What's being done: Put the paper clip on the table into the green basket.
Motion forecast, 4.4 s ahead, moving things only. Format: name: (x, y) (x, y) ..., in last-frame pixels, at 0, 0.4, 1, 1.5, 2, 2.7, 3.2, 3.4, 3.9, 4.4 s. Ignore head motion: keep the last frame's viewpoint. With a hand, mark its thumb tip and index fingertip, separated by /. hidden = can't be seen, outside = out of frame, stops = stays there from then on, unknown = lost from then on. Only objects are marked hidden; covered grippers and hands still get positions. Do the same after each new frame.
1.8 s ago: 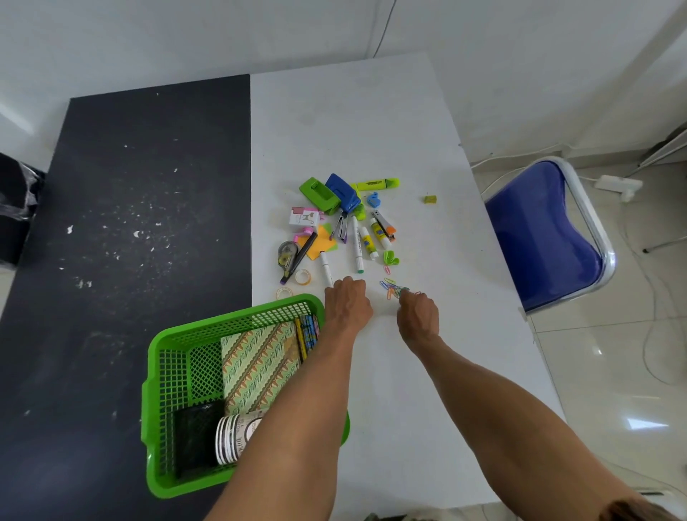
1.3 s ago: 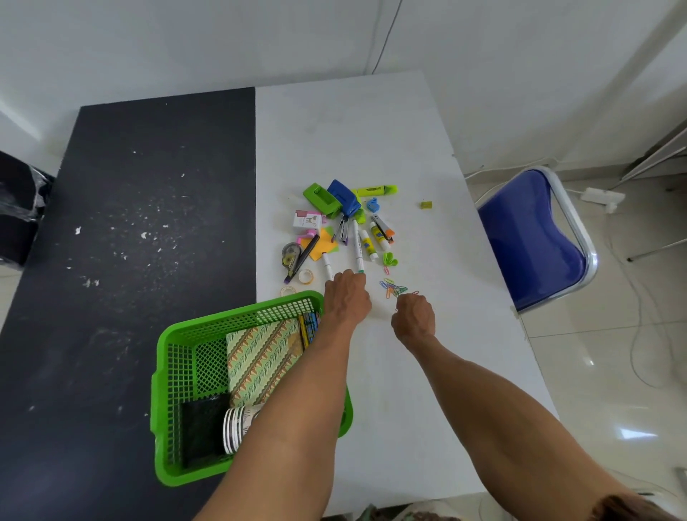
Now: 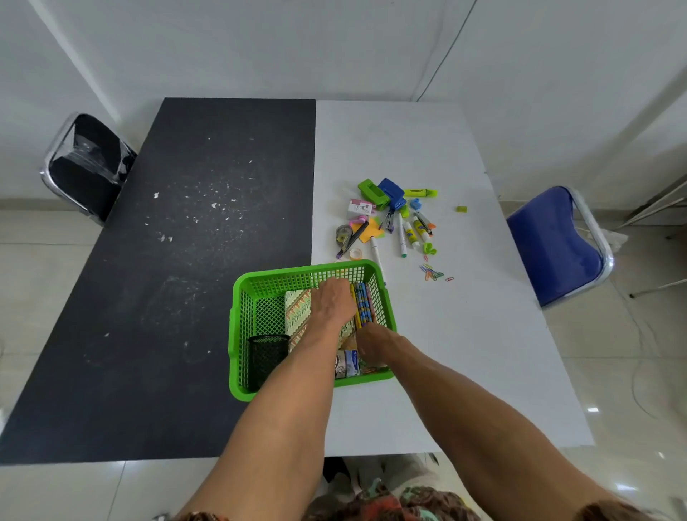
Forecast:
left hand: (346, 297)/(344, 296) (359, 276)/(357, 275) (406, 262)/(402, 258) (385, 272)/(375, 268) (385, 266)/(378, 260) (341, 271)/(338, 261) (337, 283)/(335, 272) (341, 274)/(340, 262) (366, 257)/(367, 248) (401, 244)/(390, 227)
right hand: (367, 348)/(367, 347) (370, 312)/(377, 316) (453, 279)/(449, 270) (464, 275)/(459, 276) (459, 273)/(455, 273) (374, 331)/(370, 331) (378, 330)/(372, 340) (390, 313)/(381, 317) (426, 285)/(421, 279) (449, 271)/(444, 266)

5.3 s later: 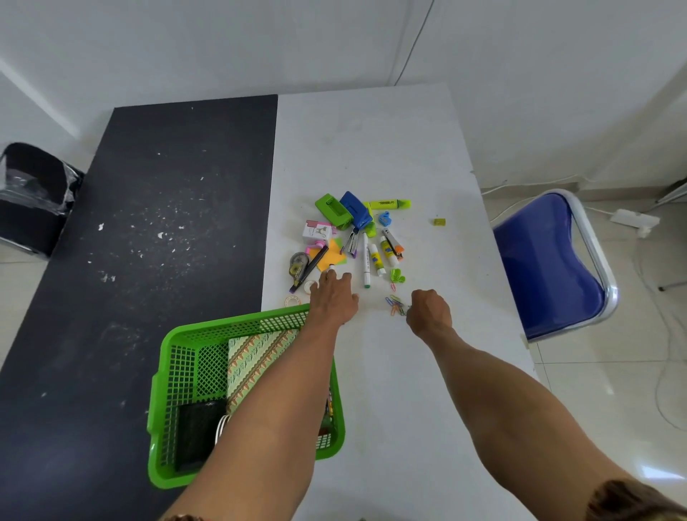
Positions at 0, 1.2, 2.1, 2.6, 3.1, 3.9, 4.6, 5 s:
dark green paper clip: hidden (395, 335) (395, 335) (400, 322) (405, 312) hidden hidden hidden
left hand: (354, 292)/(345, 276) (270, 347)/(262, 318) (292, 326)/(286, 302) (342, 289)/(335, 270) (359, 278)/(352, 261) (348, 284)/(339, 265) (279, 336)/(270, 311) (269, 358)/(262, 333)
right hand: (420, 309)/(417, 307) (308, 414)/(308, 404) (327, 349)/(326, 345) (404, 314)/(400, 308) (417, 310)/(414, 305) (407, 306)/(408, 304) (302, 379)/(297, 372) (308, 429)/(306, 421)

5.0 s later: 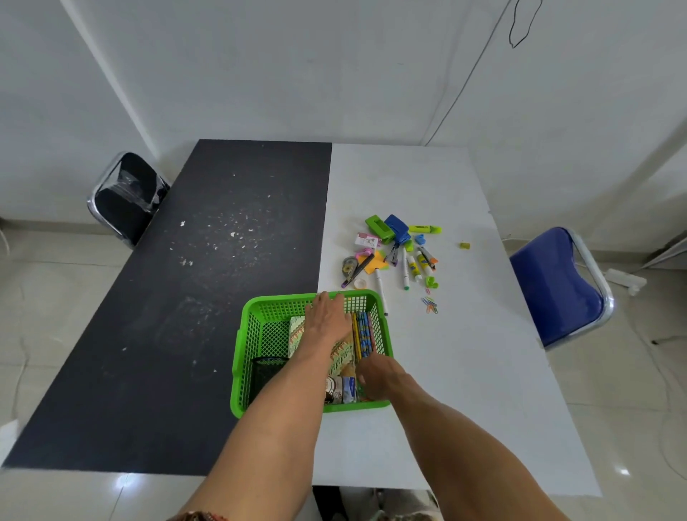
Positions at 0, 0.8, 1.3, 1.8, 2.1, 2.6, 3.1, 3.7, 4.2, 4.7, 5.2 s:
left hand: (347, 312)/(339, 297) (376, 289)/(372, 278) (406, 281)/(401, 273) (411, 285)/(406, 278) (411, 286)/(406, 278) (409, 280)/(403, 272) (378, 282)/(371, 272) (341, 324)/(334, 307) (353, 315)/(352, 306) (421, 297)/(421, 289) (436, 295)/(433, 286)
right hand: (372, 376)/(366, 374) (415, 312)/(411, 306) (445, 298)/(442, 298) (441, 295)/(441, 297) (443, 299)/(442, 299) (448, 298)/(442, 297) (399, 300)/(396, 297) (365, 384)/(365, 377) (381, 348)/(372, 343) (452, 309)/(444, 295) (456, 301)/(452, 290)

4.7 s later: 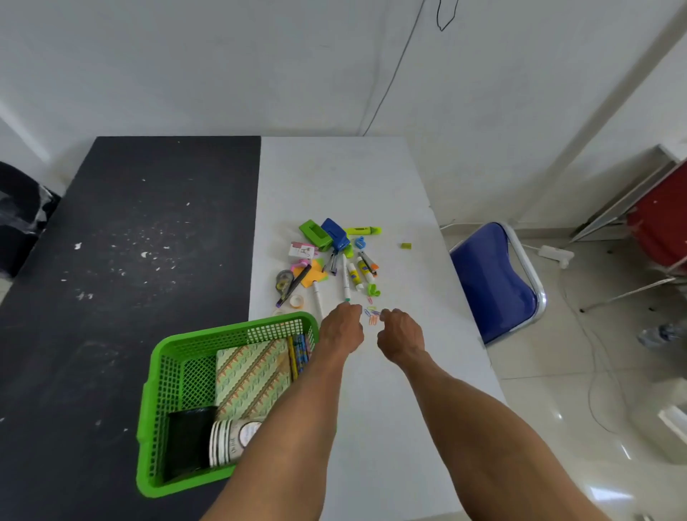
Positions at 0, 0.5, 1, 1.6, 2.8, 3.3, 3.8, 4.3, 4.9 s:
left hand: (356, 320)/(356, 309) (376, 308)/(374, 298) (379, 311)/(372, 306) (369, 305)/(357, 303) (292, 420)/(293, 411) (297, 372)/(299, 379) (345, 322)/(349, 315) (378, 307)/(376, 296) (381, 301)/(376, 303)
right hand: (389, 330)/(382, 313) (397, 313)/(393, 299) (395, 310)/(393, 296) (388, 315)/(386, 301) (318, 346)/(323, 337) (325, 351)/(328, 334) (375, 332)/(375, 317) (400, 316)/(399, 302) (388, 309)/(395, 288)

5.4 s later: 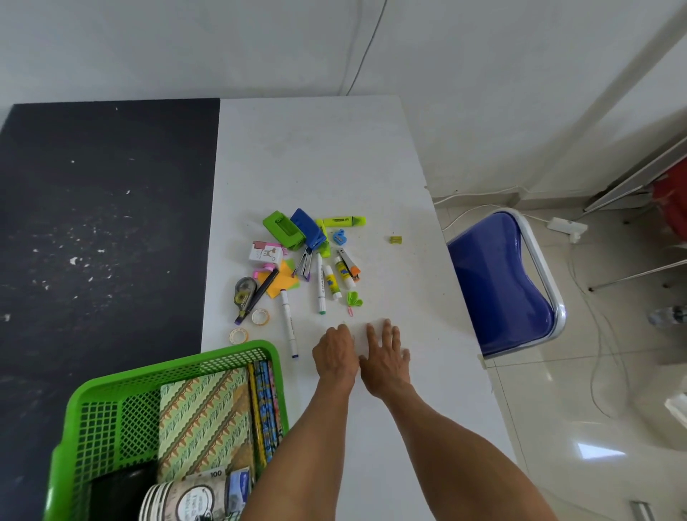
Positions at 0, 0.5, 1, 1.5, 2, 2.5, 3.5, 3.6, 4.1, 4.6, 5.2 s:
left hand: (353, 340)/(344, 328) (325, 361)/(323, 353) (330, 368)/(334, 358) (334, 353)/(333, 343) (331, 353)/(329, 344) (314, 354)/(316, 347) (252, 487)/(260, 475) (252, 480)/(260, 471) (269, 384)/(271, 384) (340, 360)/(345, 343) (348, 343)/(342, 339)
right hand: (361, 353)/(373, 322) (351, 390)/(362, 356) (355, 392)/(366, 357) (360, 380)/(370, 351) (362, 379)/(371, 350) (349, 384)/(359, 352) (302, 426)/(314, 392) (302, 427)/(315, 392) (322, 410)/(333, 372) (368, 375)/(374, 342) (366, 353)/(379, 323)

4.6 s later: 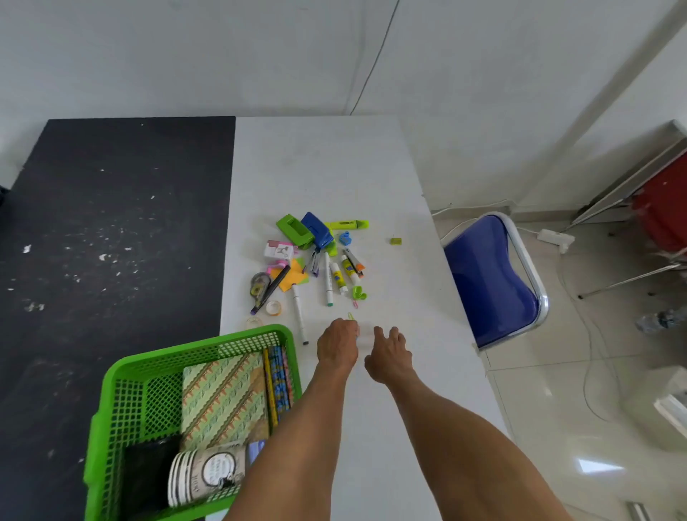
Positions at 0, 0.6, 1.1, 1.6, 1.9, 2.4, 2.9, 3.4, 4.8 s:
left hand: (348, 341)/(353, 327) (355, 329)/(349, 326) (350, 335)/(345, 326) (342, 348)/(340, 337) (335, 337)/(333, 330) (261, 399)/(261, 400) (253, 449)/(253, 465) (271, 384)/(275, 384) (354, 336)/(356, 336)
right hand: (374, 355)/(378, 328) (371, 339)/(382, 312) (373, 346)/(381, 315) (367, 353)/(375, 322) (357, 350)/(365, 319) (310, 367)/(325, 331) (303, 399)/(318, 361) (318, 381)/(330, 347) (393, 336)/(397, 310)

